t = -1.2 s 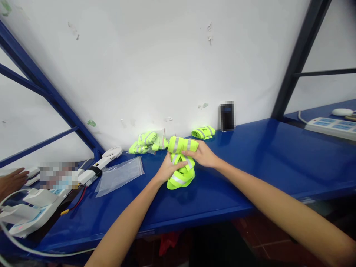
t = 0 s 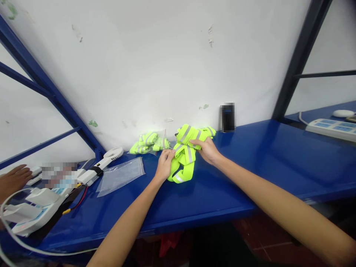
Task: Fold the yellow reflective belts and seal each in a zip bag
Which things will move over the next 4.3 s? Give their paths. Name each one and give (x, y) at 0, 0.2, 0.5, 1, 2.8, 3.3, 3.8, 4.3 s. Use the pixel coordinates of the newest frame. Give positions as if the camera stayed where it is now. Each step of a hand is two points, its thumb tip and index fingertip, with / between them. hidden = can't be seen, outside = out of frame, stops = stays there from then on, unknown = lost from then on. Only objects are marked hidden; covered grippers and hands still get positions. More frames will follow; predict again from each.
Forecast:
yellow reflective belt: (185, 152) (185, 152) (185, 156) (185, 156) (172, 167) (182, 147) (183, 150) (178, 151)
left hand: (174, 150)/(175, 158) (178, 153)/(177, 161) (179, 157)/(182, 158) (182, 158)/(183, 154) (178, 163)/(178, 159) (176, 164)/(185, 165) (180, 154)/(177, 150) (176, 150)/(172, 149)
right hand: (190, 142)/(188, 131) (189, 143)/(187, 134) (188, 146)/(186, 140) (188, 145)/(186, 140) (184, 171)/(172, 156) (186, 148)/(184, 149) (185, 147)/(184, 151) (181, 150)/(179, 146)

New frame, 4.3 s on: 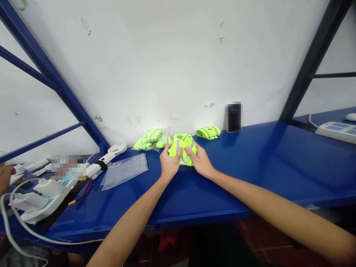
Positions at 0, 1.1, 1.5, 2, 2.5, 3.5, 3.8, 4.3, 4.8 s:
yellow reflective belt: (182, 149) (181, 152) (183, 155) (186, 155) (182, 148) (187, 152) (186, 156) (187, 157) (192, 163)
left hand: (180, 148)/(176, 147) (183, 156)/(173, 152) (187, 161)/(180, 155) (187, 163)/(187, 158) (179, 155)/(181, 151) (184, 155)/(182, 150) (178, 149)/(177, 144) (177, 150)/(182, 145) (184, 155)/(190, 150)
right hand: (186, 148)/(184, 143) (193, 144)/(186, 138) (191, 146)/(185, 143) (190, 146)/(186, 145) (190, 148)/(191, 146) (188, 151)/(189, 145) (184, 157)/(191, 151) (184, 154)/(180, 144) (187, 163)/(183, 155)

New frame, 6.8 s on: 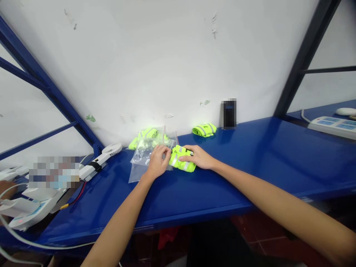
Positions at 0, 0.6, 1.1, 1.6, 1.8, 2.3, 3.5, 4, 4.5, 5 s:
yellow reflective belt: (183, 159) (184, 161) (186, 155) (184, 154) (175, 153) (170, 157) (173, 155) (174, 159) (184, 175) (181, 175)
clear zip bag: (150, 151) (154, 153) (169, 149) (170, 155) (164, 156) (172, 158) (175, 155) (174, 158) (180, 177) (177, 176)
left hand: (170, 151)/(171, 155) (177, 156)/(177, 158) (183, 164)/(185, 145) (185, 162)/(186, 146) (178, 160)/(178, 145) (187, 167)/(192, 153) (175, 152)/(170, 147) (176, 154)/(171, 148) unknown
right hand: (180, 160)/(178, 155) (178, 158)/(176, 152) (184, 148)/(187, 147) (191, 142)/(186, 145) (181, 152)/(178, 147) (184, 158)/(187, 154) (185, 151)/(184, 148) (184, 151)/(182, 149) (183, 151)/(180, 153) (184, 149)/(185, 152)

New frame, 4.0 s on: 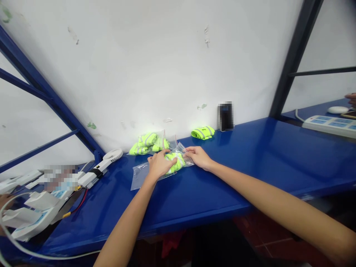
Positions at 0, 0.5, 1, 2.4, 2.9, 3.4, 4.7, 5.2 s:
yellow reflective belt: (174, 162) (185, 178) (182, 178) (181, 188) stops
clear zip bag: (174, 162) (183, 179) (179, 178) (181, 188) stops
right hand: (184, 154)/(182, 152) (183, 154)/(180, 157) (183, 152)/(185, 155) (183, 162)/(182, 162) (183, 161)/(182, 161) (183, 160)/(182, 161) (183, 162)/(186, 164) (191, 166)/(198, 167)

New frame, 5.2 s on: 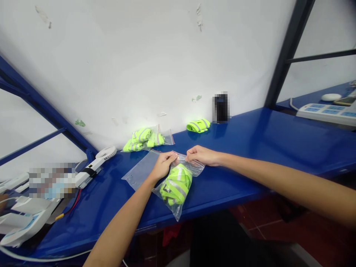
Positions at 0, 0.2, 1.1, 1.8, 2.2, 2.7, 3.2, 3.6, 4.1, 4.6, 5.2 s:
yellow reflective belt: (176, 185) (177, 186) (162, 145) (170, 133) stops
clear zip bag: (178, 183) (179, 184) (165, 145) (173, 134) stops
yellow reflective belt: (198, 125) (198, 125) (198, 125) (198, 125) (194, 129) (195, 138) (184, 152) (176, 155) (173, 151) (169, 163) (178, 172)
left hand: (178, 155)/(178, 163) (178, 155)/(178, 163) (173, 150)/(179, 159) (171, 156)/(172, 161) (165, 154)/(165, 155) (171, 155)/(174, 146) (177, 159)/(178, 146) (175, 159)/(171, 148) (169, 151)/(161, 143) (162, 148)/(161, 145) (167, 155)/(168, 152)
right hand: (186, 161)/(193, 162) (191, 164)/(198, 165) (185, 133)/(182, 137) (189, 130)/(188, 133) (194, 133)/(194, 127) (202, 145)/(195, 136) (192, 154)/(180, 146) (181, 149)/(174, 145) (181, 142)/(178, 132) (180, 158)/(166, 142) (176, 140)/(175, 137)

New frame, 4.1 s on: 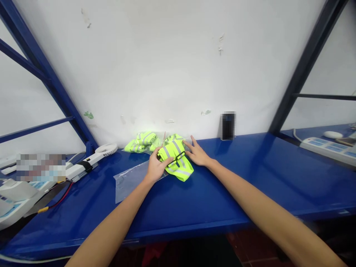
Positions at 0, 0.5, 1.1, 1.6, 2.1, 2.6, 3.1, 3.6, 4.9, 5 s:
yellow reflective belt: (176, 159) (171, 170) (179, 181) (182, 189) (175, 191) (178, 192) (172, 197) (175, 196) (179, 196) (179, 197)
left hand: (173, 158)/(166, 148) (166, 154)/(165, 150) (171, 162)/(171, 159) (170, 156)/(168, 150) (162, 149)/(164, 147) (170, 154)/(167, 145) (166, 150)/(167, 150) (169, 155)/(169, 147) (169, 156)/(162, 143) (169, 155)/(162, 144)
right hand: (185, 152)/(183, 141) (183, 167)/(173, 148) (183, 148)/(181, 145) (186, 146)/(178, 157) (181, 164)/(176, 146) (181, 153)/(178, 156) (178, 163)/(174, 148) (184, 148)/(178, 149) (179, 155)/(179, 144) (178, 158)/(177, 145)

